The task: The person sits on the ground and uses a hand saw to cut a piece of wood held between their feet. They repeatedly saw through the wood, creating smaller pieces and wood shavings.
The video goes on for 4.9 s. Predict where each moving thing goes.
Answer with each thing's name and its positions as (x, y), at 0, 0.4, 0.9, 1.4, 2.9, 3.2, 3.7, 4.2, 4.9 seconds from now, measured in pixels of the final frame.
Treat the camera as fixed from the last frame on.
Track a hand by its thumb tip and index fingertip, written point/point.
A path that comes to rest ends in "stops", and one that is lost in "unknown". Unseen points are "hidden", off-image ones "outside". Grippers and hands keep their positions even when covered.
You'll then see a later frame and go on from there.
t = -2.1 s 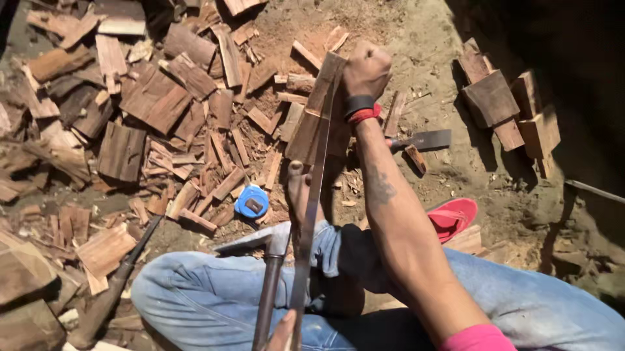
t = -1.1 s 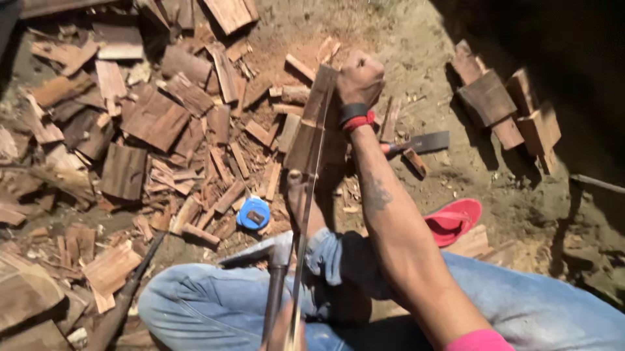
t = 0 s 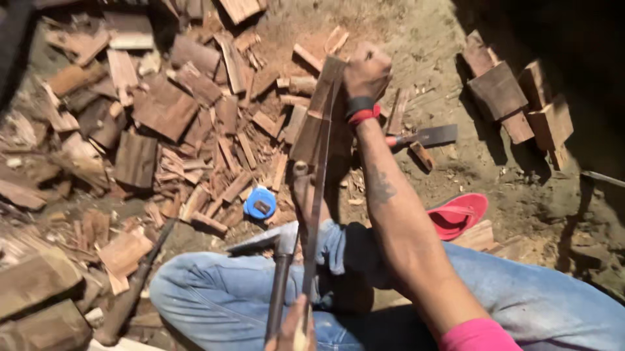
hand saw with pale handle: (315, 214) (322, 152) (322, 135) (329, 95) (361, 65) (317, 202) (309, 218) (329, 87) (305, 217)
stepped wooden block being shaped: (319, 114) (314, 114) (315, 116) (316, 104) (330, 80) (325, 98) (322, 99) (324, 88) (319, 90)
left hand: (308, 287)/(298, 266) (318, 233)/(310, 203) (317, 222)/(308, 188) (323, 180)/(316, 150) (350, 135)/(342, 96) (319, 277)/(304, 252) (309, 295)/(290, 267) (334, 143)/(320, 107) (311, 313)/(287, 286)
right hand: (363, 50)/(358, 64) (362, 42)/(359, 54) (362, 40)/(354, 59) (367, 40)/(363, 53) (368, 29)/(368, 39) (346, 37)/(359, 48) (357, 32)/(353, 46) (352, 44)/(348, 56) (363, 20)/(358, 37)

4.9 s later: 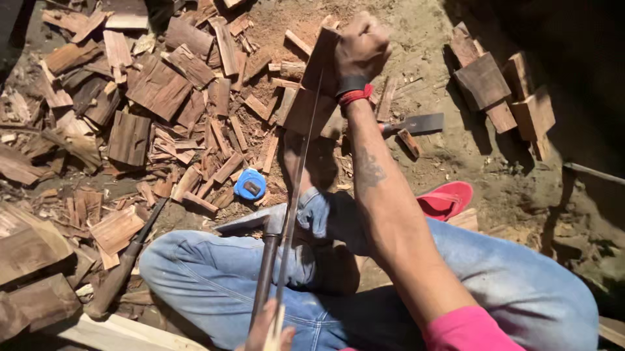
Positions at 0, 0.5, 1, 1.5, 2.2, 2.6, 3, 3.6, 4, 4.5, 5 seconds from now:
hand saw with pale handle: (294, 210) (298, 206) (314, 90) (299, 194) (304, 183) (323, 109) (330, 120) (318, 132) (334, 97) (300, 217) (318, 167)
stepped wooden block being shaped: (315, 85) (317, 91) (306, 75) (310, 88) (314, 83) (319, 87) (322, 80) (310, 84) (313, 76) (322, 72) (315, 78)
left hand: (294, 304)/(271, 276) (289, 278)/(279, 247) (314, 187)/(301, 153) (299, 278)/(282, 256) (305, 261)/(290, 228) (321, 196)/(308, 160) (318, 207)/(309, 170) (319, 205)/(303, 167) (333, 158)/(321, 122) (297, 341)/(268, 295) (316, 241)/(304, 200)
right hand: (362, 17)/(357, 34) (361, 26)/(358, 39) (349, 32)/(354, 43) (358, 13)/(350, 30) (362, 11)/(361, 26) (351, 21)/(355, 31) (349, 21)/(355, 32) (323, 51)/(336, 56) (354, 26)/(352, 43) (348, 16)/(358, 29) (321, 22)/(336, 23)

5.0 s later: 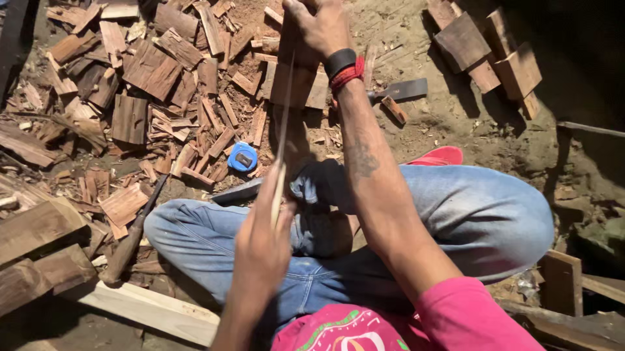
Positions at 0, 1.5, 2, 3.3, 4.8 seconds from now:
hand saw with pale handle: (284, 132) (287, 117) (229, 236) (225, 178) (272, 99)
stepped wooden block being shaped: (296, 59) (292, 61) (298, 43) (290, 44) (295, 63)
left hand: (289, 204)/(273, 164) (297, 181)/(281, 147) (263, 287)/(230, 266) (250, 284)/(224, 271) (279, 185)/(256, 151)
right hand: (294, 1)/(311, 1) (292, 6)/(299, 4) outside (295, 56)/(292, 28) (284, 68)/(284, 50)

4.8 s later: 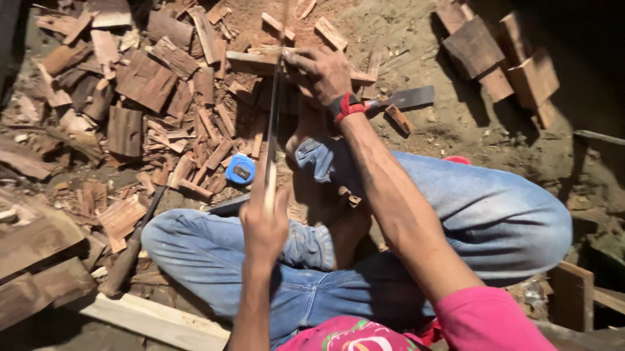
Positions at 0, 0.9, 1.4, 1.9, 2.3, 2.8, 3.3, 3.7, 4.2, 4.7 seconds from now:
hand saw with pale handle: (275, 107) (280, 33) (278, 41) (281, 57) (276, 121) (276, 152) (278, 184) (279, 151) (276, 181) (276, 67)
stepped wooden block being shaped: (298, 70) (290, 56) (296, 64) (297, 73) (299, 69) (303, 69) (301, 75) (307, 74) (301, 68) (298, 71)
left hand: (283, 192)/(261, 159) (290, 109)/(270, 81) (285, 115)/(262, 90) (286, 121)/(270, 91) (283, 207)/(267, 183) (282, 239)/(265, 216) (285, 265)/(262, 241) (288, 216)/(267, 189) (282, 273)/(262, 244) (291, 123)/(275, 90)
right hand: (287, 75)/(288, 58) (311, 59)/(285, 46) (300, 67)/(283, 51) (293, 69)/(286, 50) (294, 71)/(293, 48) (295, 73)/(295, 51) (293, 74)/(295, 51) (295, 70)/(296, 48) (299, 74)/(300, 46) (307, 74)/(300, 53)

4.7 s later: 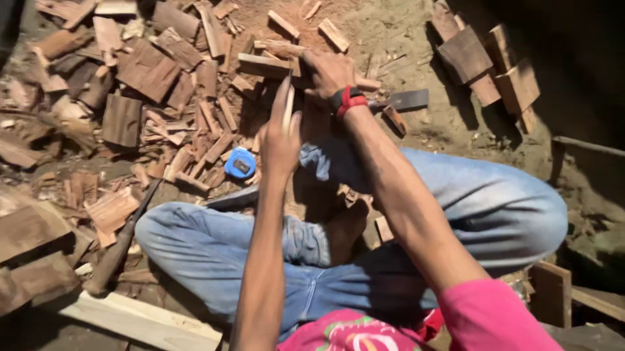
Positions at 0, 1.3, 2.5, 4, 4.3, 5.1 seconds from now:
hand saw with pale handle: (292, 68) (285, 188) (191, 156) (248, 133) (295, 116) (306, 59)
stepped wooden block being shaped: (307, 75) (313, 80) (309, 93) (292, 77) (295, 87) (296, 90)
left hand: (302, 123)/(290, 91) (290, 280)/(272, 258) (237, 249)/(219, 245) (268, 225)/(243, 204) (297, 181)/(282, 158) (311, 123)/(297, 95)
right hand: (315, 78)/(310, 59) (310, 87)/(314, 61) (299, 102)/(306, 62) (315, 49)/(313, 43) (318, 33)/(316, 30) (325, 38)/(321, 42)

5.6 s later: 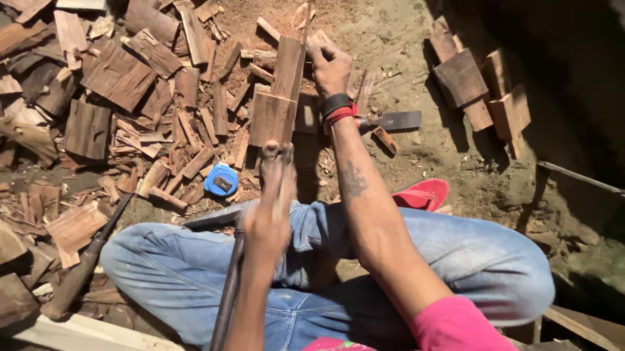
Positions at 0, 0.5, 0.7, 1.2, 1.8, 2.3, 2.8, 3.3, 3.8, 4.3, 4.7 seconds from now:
hand saw with pale handle: (294, 107) (283, 165) (285, 169) (303, 96) (303, 115) (307, 50) (317, 42) (312, 42) (307, 76) (281, 178) (316, 44)
left hand: (288, 191)/(277, 166) (280, 262)/(262, 236) (283, 272)/(265, 240) (306, 145)/(301, 124) (301, 183)/(286, 155) (306, 117)/(299, 108) (314, 99)/(303, 75) (303, 112)/(292, 85) (301, 144)/(290, 116) (284, 267)/(264, 237) (307, 114)/(299, 84)
right hand: (313, 40)/(311, 42) (315, 39)/(310, 38) (313, 40)/(311, 39) (317, 48)/(314, 51) (314, 51)/(312, 55) (310, 50)/(309, 54) (312, 52)/(310, 56) (310, 51)/(310, 55) (311, 47)/(309, 51) stops

